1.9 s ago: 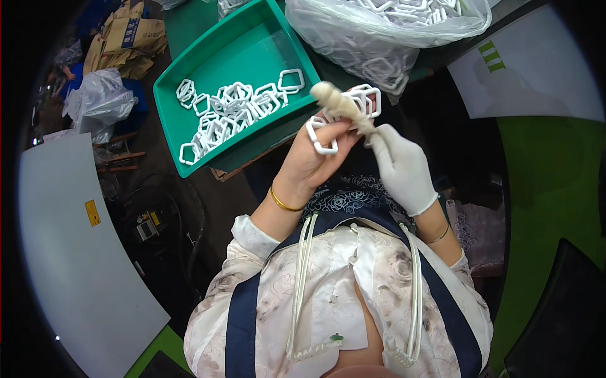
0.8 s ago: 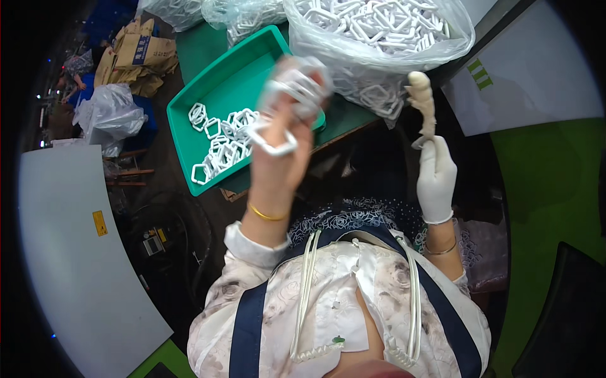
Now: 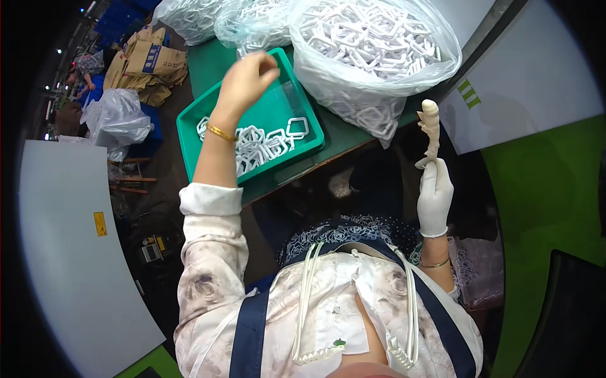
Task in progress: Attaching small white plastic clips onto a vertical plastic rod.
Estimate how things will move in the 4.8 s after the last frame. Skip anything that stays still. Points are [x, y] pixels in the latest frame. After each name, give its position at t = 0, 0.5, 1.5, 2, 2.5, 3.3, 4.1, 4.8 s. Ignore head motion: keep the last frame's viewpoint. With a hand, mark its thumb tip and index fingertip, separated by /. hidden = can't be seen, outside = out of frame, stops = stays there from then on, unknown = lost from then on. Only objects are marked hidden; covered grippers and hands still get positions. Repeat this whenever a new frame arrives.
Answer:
tape-wrapped beige stick tool: [433, 135] [410, 132] [400, 135] [330, 133] [374, 122] [390, 142] [383, 130] [399, 129]
bunch of white plastic clips: hidden hidden [244, 117] [319, 128] [355, 152] [332, 147] [348, 155] [350, 154]
left hand: [278, 76]/[273, 64] [301, 130]/[296, 123] [238, 117]/[242, 109] [306, 125]/[313, 113] [351, 146]/[360, 137] [342, 132]/[361, 130] [361, 154]/[376, 135] [357, 160]/[374, 133]
right hand: [431, 162]/[421, 166] [412, 159]/[403, 163] [404, 160]/[396, 164] [350, 161]/[344, 161] [354, 167]/[363, 146] [385, 174]/[384, 167] [367, 166]/[373, 160] [381, 162]/[380, 163]

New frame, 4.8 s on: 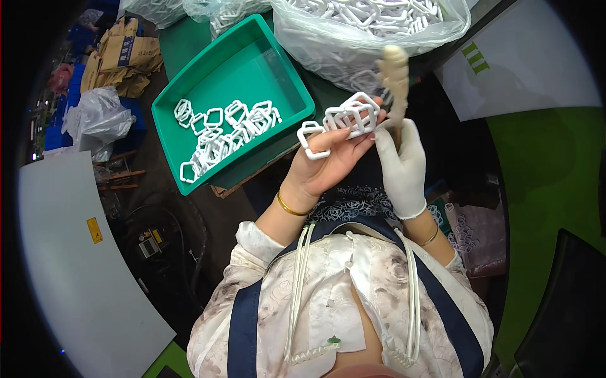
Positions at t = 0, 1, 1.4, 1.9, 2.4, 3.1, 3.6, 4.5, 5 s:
tape-wrapped beige stick tool: [397, 93] [428, 87] [442, 92] [432, 97] [413, 90] [412, 93] [411, 94] [399, 93] [365, 87]
bunch of white plastic clips: [341, 123] [281, 75] hidden hidden hidden hidden hidden hidden hidden
bunch of white plastic clips: hidden hidden hidden hidden hidden [229, 98] [254, 107] [229, 65] [317, 77]
left hand: [350, 130]/[367, 98] [289, 68]/[297, 36] outside [236, 66]/[230, 54] [237, 113]/[231, 103] [226, 101]/[223, 94] [258, 113]/[258, 106] [225, 76]/[225, 65] [318, 85]/[323, 69]
right hand: [378, 130]/[376, 132] [425, 121]/[412, 125] [438, 125]/[423, 130] [427, 129]/[419, 133] [410, 122]/[402, 129] [409, 125]/[402, 130] [409, 127]/[403, 133] [399, 126]/[394, 131] [370, 121]/[362, 123]

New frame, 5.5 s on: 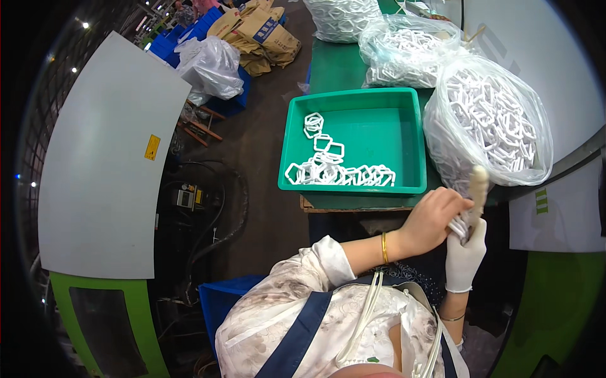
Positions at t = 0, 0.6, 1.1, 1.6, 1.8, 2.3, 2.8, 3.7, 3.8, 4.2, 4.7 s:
tape-wrapped beige stick tool: [477, 197] [451, 215] [454, 198] [450, 201] [447, 201] [452, 198] [449, 208] [479, 210] [491, 217] [497, 216] [526, 175]
bunch of white plastic clips: [460, 225] [434, 200] [429, 216] [432, 217] [432, 220] [434, 216] [431, 207] [417, 182] [417, 143] hidden hidden
left hand: [455, 216]/[465, 202] [448, 188]/[461, 190] [446, 215]/[462, 200] [443, 214]/[458, 201] [441, 218]/[456, 206] [441, 216]/[454, 206] [436, 205]/[449, 193] [423, 177]/[433, 157] [424, 135]/[430, 111] [463, 97]/[465, 57] [464, 88]/[451, 52]
right hand: [459, 225]/[468, 216] [453, 239]/[450, 233] [434, 229]/[438, 221] [428, 232]/[435, 224] [435, 229]/[440, 224] [436, 229]/[442, 225] [449, 239]/[444, 239] [474, 236]/[466, 237] [481, 241]/[472, 242] [487, 238]/[479, 236] [516, 186]/[513, 188]

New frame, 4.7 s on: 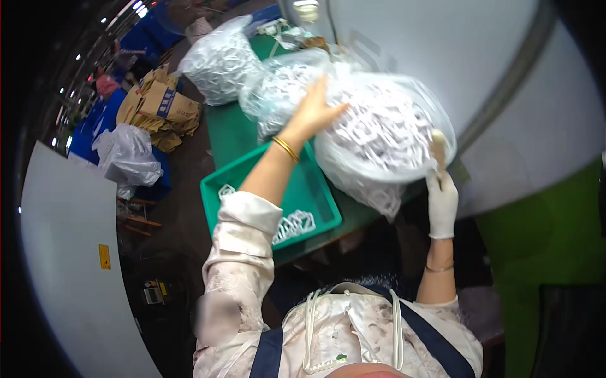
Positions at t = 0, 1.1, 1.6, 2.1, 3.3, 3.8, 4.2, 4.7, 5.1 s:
tape-wrapped beige stick tool: [439, 156] [501, 63] [471, 100] [455, 152] [465, 206] [469, 246] [451, 181] [428, 142] [390, 128]
large clear bag of white clips: [383, 137] [386, 107] [380, 122] [370, 129] [374, 150] [382, 149] [380, 123] stops
single white plastic clip: hidden hidden hidden hidden hidden hidden hidden [360, 128] [372, 131]
left hand: [349, 107]/[327, 77] [303, 50]/[318, 52] [301, 60]/[321, 62] [300, 85]/[310, 95] [322, 71]/[337, 70] [352, 106]/[355, 102] [354, 132]/[357, 125] [357, 127]/[355, 118] [361, 121]/[361, 113]
right hand: [432, 172]/[431, 173] [470, 88]/[461, 103] [451, 123]/[445, 134] [442, 171]/[440, 180] [448, 194]/[440, 188] [447, 236]/[432, 242] [448, 206]/[449, 206] [440, 179]/[430, 173] [420, 162]/[413, 157]

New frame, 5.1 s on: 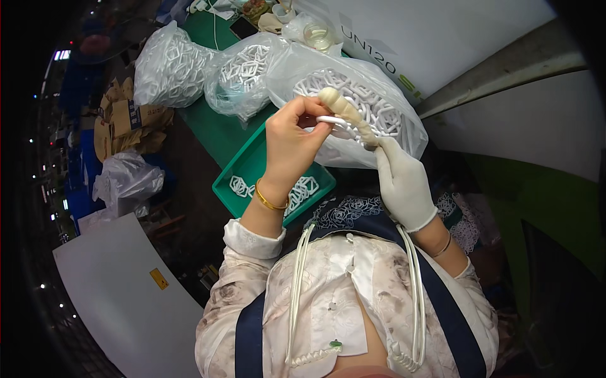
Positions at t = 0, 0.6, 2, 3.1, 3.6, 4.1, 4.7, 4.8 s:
tape-wrapped beige stick tool: [353, 118] [393, 111] [411, 112] [409, 110] [406, 108] [413, 113] [372, 107] [364, 111]
left hand: [324, 119]/[322, 114] [361, 129]/[370, 113] [339, 94]/[332, 74] [323, 138]/[326, 114] [346, 80]/[342, 73] [334, 72]/[330, 71] [329, 128]/[323, 133] [329, 128]/[323, 134]
right hand: [385, 147]/[379, 139] [412, 145]/[407, 139] [424, 148]/[418, 142] [423, 145]/[416, 139] [421, 146]/[413, 139] [426, 148]/[419, 141] [393, 140]/[389, 132] [390, 142]/[385, 134]

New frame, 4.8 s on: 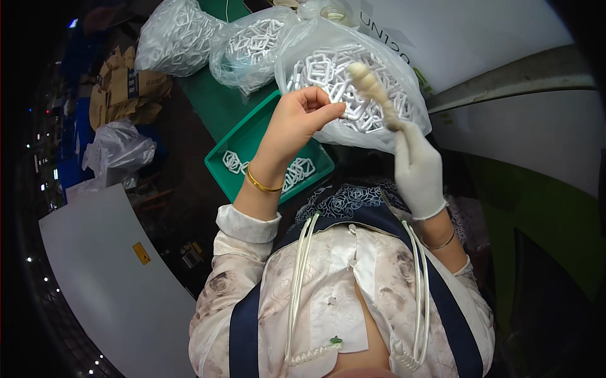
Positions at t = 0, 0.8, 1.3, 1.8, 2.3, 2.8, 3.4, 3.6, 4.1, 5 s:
tape-wrapped beige stick tool: [380, 97] [413, 98] [424, 106] [426, 103] [419, 98] [410, 98] [404, 116] [390, 123] [373, 112] [381, 125]
left hand: [343, 108]/[335, 113] [238, 47]/[232, 52] [331, 106]/[336, 96] [352, 104]/[361, 75] [337, 127]/[339, 119] [298, 130]/[292, 125] [283, 185]/[278, 169] [295, 170]/[285, 154] [263, 149]/[258, 142] [291, 128]/[285, 121]
right hand: [401, 132]/[397, 124] [425, 136]/[420, 127] [433, 141]/[427, 131] [434, 139]/[428, 131] [429, 136]/[423, 127] [423, 135]/[417, 128] [408, 153]/[402, 143] [395, 159]/[388, 151] [385, 148]/[379, 141] [388, 161]/[383, 152]

